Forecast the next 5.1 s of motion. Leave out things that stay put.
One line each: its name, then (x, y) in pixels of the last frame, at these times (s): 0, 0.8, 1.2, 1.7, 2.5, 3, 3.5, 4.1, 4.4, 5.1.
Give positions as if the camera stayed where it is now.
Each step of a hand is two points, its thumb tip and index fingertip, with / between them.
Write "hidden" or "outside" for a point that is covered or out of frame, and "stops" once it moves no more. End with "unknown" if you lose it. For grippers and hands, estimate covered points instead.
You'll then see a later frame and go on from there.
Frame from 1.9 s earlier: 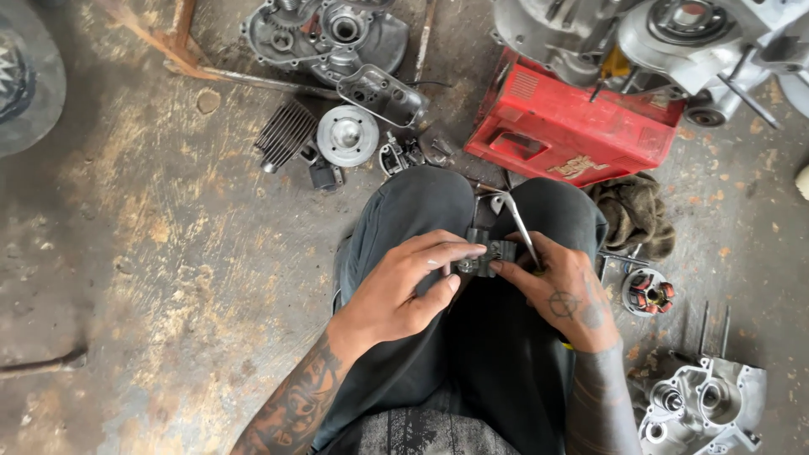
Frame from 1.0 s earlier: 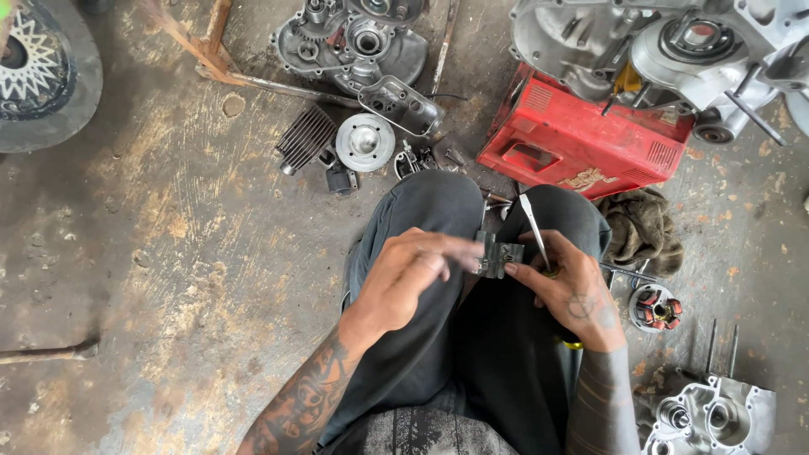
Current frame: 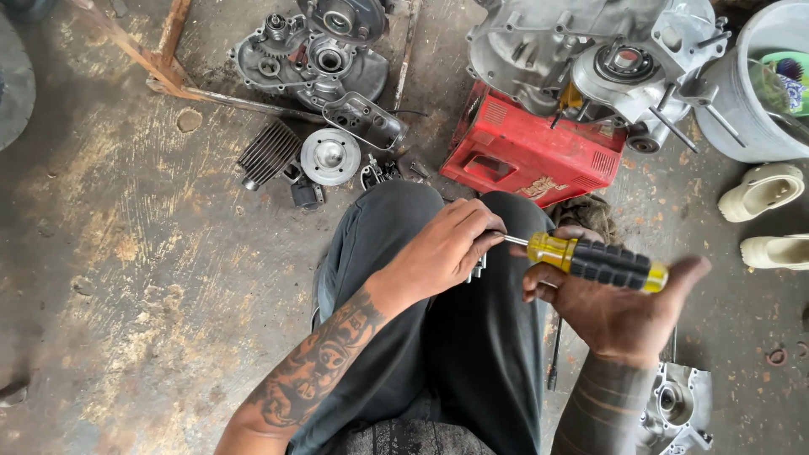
yellow and black screwdriver: (571, 255) (590, 242) (566, 235) (554, 228) (525, 241) (535, 241) (529, 235) (547, 234) (538, 234) (528, 233)
small metal carburetor body: (478, 259) (480, 257) (480, 255) (480, 254) (478, 260) (482, 244) (480, 243) (483, 245) (481, 244) (480, 238)
left hand: (498, 242)/(500, 231) (503, 262)/(517, 250) (506, 256)/(516, 244) (506, 249)/(514, 238) (491, 242)/(503, 219) (511, 267)/(525, 236) (510, 264)/(517, 242) (518, 264)/(510, 253) (516, 259)/(514, 252) (515, 254)/(506, 246)
right hand: (696, 259)/(569, 233) (602, 244)/(638, 206) (593, 223)/(604, 199) (595, 213)/(564, 203) (531, 202)/(536, 220) (565, 205)/(573, 218) (539, 207)/(552, 227) (522, 207)/(531, 227) (512, 212)/(526, 218) (525, 201)/(526, 224)

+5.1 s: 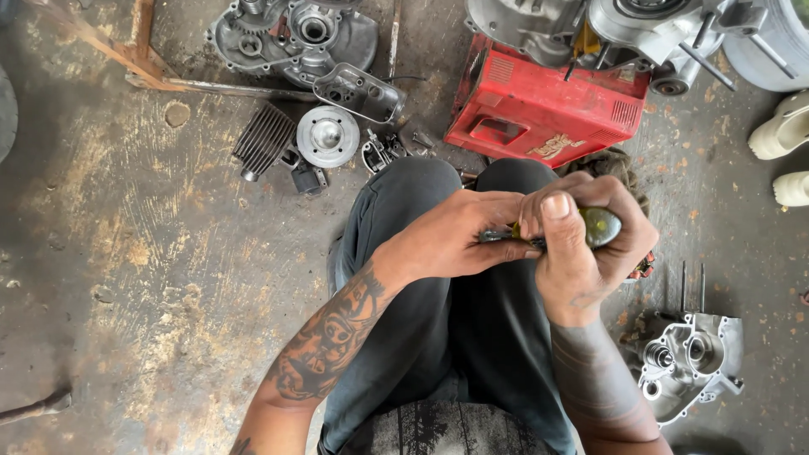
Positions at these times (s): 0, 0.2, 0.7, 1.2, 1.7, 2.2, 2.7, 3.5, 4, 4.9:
yellow and black screwdriver: (551, 229) (545, 225) (553, 216) (566, 244) (599, 251) (593, 248) (587, 254) (608, 249) (606, 233) (546, 230)
small metal carburetor body: (494, 235) (491, 228) (488, 233) (512, 245) (525, 255) (521, 267) (509, 260) (527, 258) (507, 257) (500, 268)
left hand: (536, 251)/(526, 242) (532, 241)/(523, 234) (530, 239)/(516, 227) (559, 253)/(532, 225) (561, 261)/(554, 240) (567, 268)/(575, 229) (559, 265)/(559, 235) (562, 264)/(573, 218) (527, 246)/(537, 241) (528, 248)/(527, 250)
right hand: (545, 194)/(548, 217) (541, 196)/(543, 220) (517, 192)/(531, 218) (580, 264)/(591, 204) (627, 280)/(626, 212) (612, 260)/(645, 180) (599, 270)/(601, 199) (615, 253)/(612, 193) (658, 230)/(651, 172) (525, 258)/(560, 199)

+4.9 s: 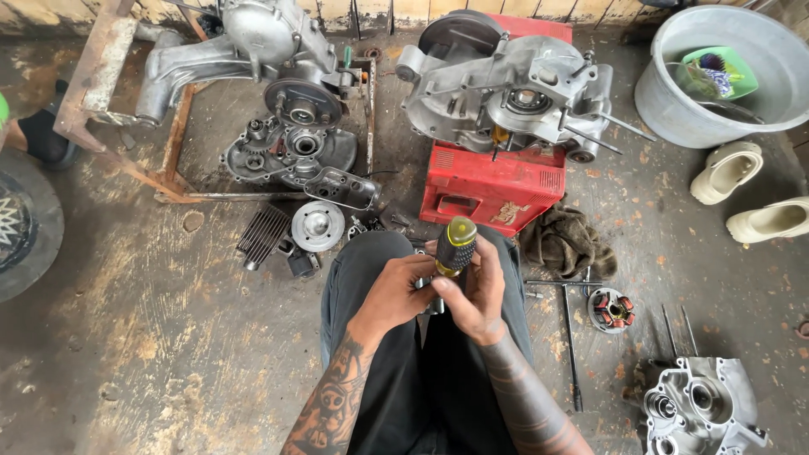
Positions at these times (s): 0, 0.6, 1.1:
right hand: (439, 279)/(460, 231) (455, 271)/(467, 232) (459, 268)/(483, 228)

